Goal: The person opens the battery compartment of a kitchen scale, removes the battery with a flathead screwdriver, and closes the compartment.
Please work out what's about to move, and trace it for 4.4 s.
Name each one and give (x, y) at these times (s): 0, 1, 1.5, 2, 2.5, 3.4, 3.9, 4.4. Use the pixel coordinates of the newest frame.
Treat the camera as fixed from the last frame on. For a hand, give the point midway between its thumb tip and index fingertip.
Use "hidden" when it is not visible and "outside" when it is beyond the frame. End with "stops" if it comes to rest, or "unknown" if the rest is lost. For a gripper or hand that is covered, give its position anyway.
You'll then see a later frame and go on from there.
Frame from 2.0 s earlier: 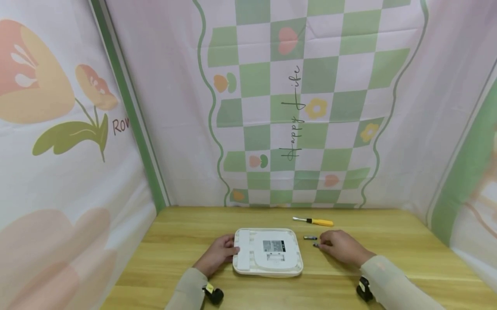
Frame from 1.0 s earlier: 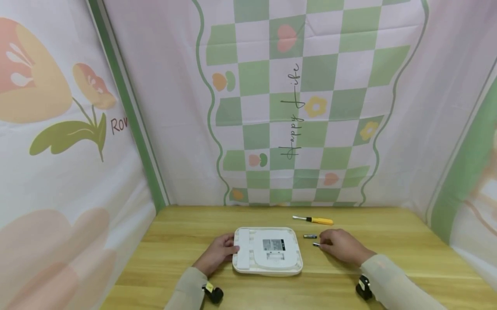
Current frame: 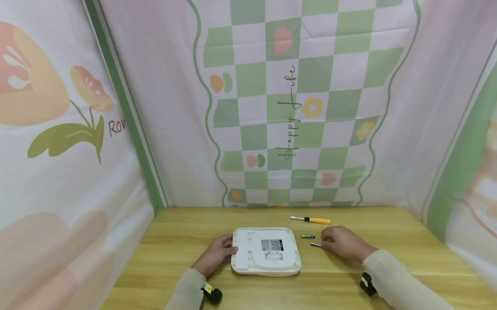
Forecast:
right hand: (331, 244) (346, 237) (354, 237) (352, 242) (348, 239) (347, 235) (348, 238) (342, 238)

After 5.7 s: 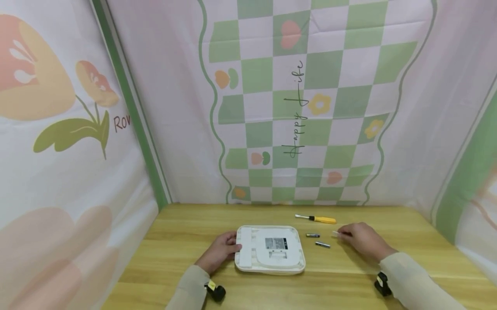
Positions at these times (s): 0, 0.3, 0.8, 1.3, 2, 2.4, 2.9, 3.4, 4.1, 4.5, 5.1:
white battery cover: (338, 233) (338, 234) (340, 237) (335, 234) (323, 235) (314, 238) (304, 242) (294, 247) (282, 250) (276, 252) (274, 252)
right hand: (348, 235) (349, 236) (351, 238) (344, 236) (336, 239) (326, 243) (317, 247) (308, 248) (296, 253) (291, 255) (287, 256)

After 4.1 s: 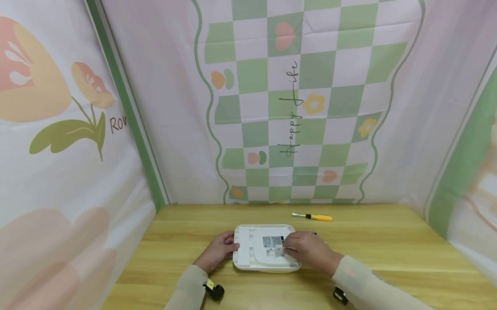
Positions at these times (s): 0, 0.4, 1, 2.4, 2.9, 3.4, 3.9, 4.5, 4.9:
right hand: (294, 251) (289, 253) (285, 254) (285, 256) (284, 248) stops

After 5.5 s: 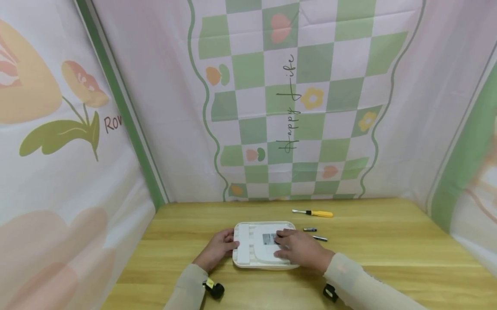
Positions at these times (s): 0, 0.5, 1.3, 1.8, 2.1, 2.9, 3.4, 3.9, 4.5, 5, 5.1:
white and yellow kitchen scale: (266, 245) (266, 245) (267, 246) (267, 246) (266, 246) (265, 242) (264, 240) (265, 239) (266, 237) stops
right hand: (286, 246) (286, 246) (304, 232) (301, 240) (302, 236) (301, 231) (305, 229) (304, 229) (305, 227) stops

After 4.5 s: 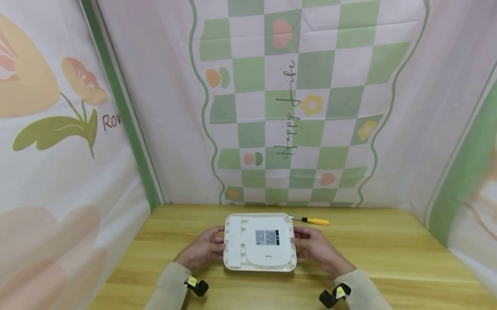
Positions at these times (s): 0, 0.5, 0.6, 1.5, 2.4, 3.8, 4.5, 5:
white and yellow kitchen scale: (260, 243) (260, 242) (260, 240) (260, 239) (260, 242) (257, 254) stops
left hand: (239, 237) (239, 235) (239, 235) (240, 240) (240, 245) (245, 252) stops
right hand: (300, 233) (302, 233) (302, 233) (301, 240) (301, 245) (291, 252) stops

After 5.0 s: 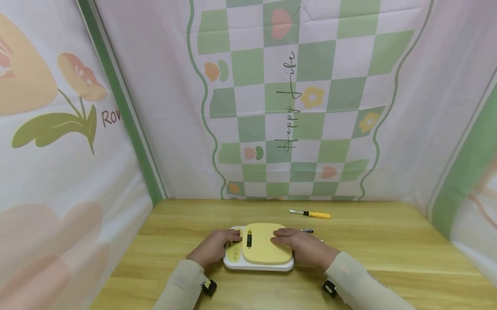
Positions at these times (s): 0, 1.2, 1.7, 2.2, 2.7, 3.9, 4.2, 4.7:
left hand: (244, 244) (244, 230) (247, 227) (248, 227) (249, 228) (237, 244) (237, 248) (234, 251)
right hand: (290, 244) (299, 248) (303, 253) (296, 256) (294, 256) (299, 251) (299, 249) (298, 246)

